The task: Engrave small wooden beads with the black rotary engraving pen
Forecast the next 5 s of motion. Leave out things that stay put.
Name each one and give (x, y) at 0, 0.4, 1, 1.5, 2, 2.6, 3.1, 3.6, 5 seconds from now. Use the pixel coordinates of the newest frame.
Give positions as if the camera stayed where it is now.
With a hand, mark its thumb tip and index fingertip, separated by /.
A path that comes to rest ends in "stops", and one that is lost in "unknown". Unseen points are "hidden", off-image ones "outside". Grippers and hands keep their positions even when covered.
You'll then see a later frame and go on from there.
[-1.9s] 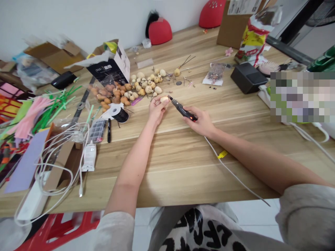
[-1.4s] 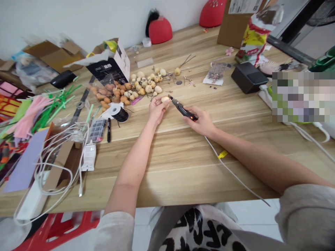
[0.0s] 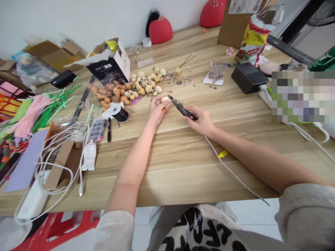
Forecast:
left hand: (171, 99)/(163, 98) (171, 99)/(163, 99) (171, 99)/(163, 98) (167, 96)/(165, 96) (165, 95)/(164, 94) (163, 96)/(164, 96) (164, 96)/(163, 96) (163, 92)/(161, 96) (163, 98)/(164, 96)

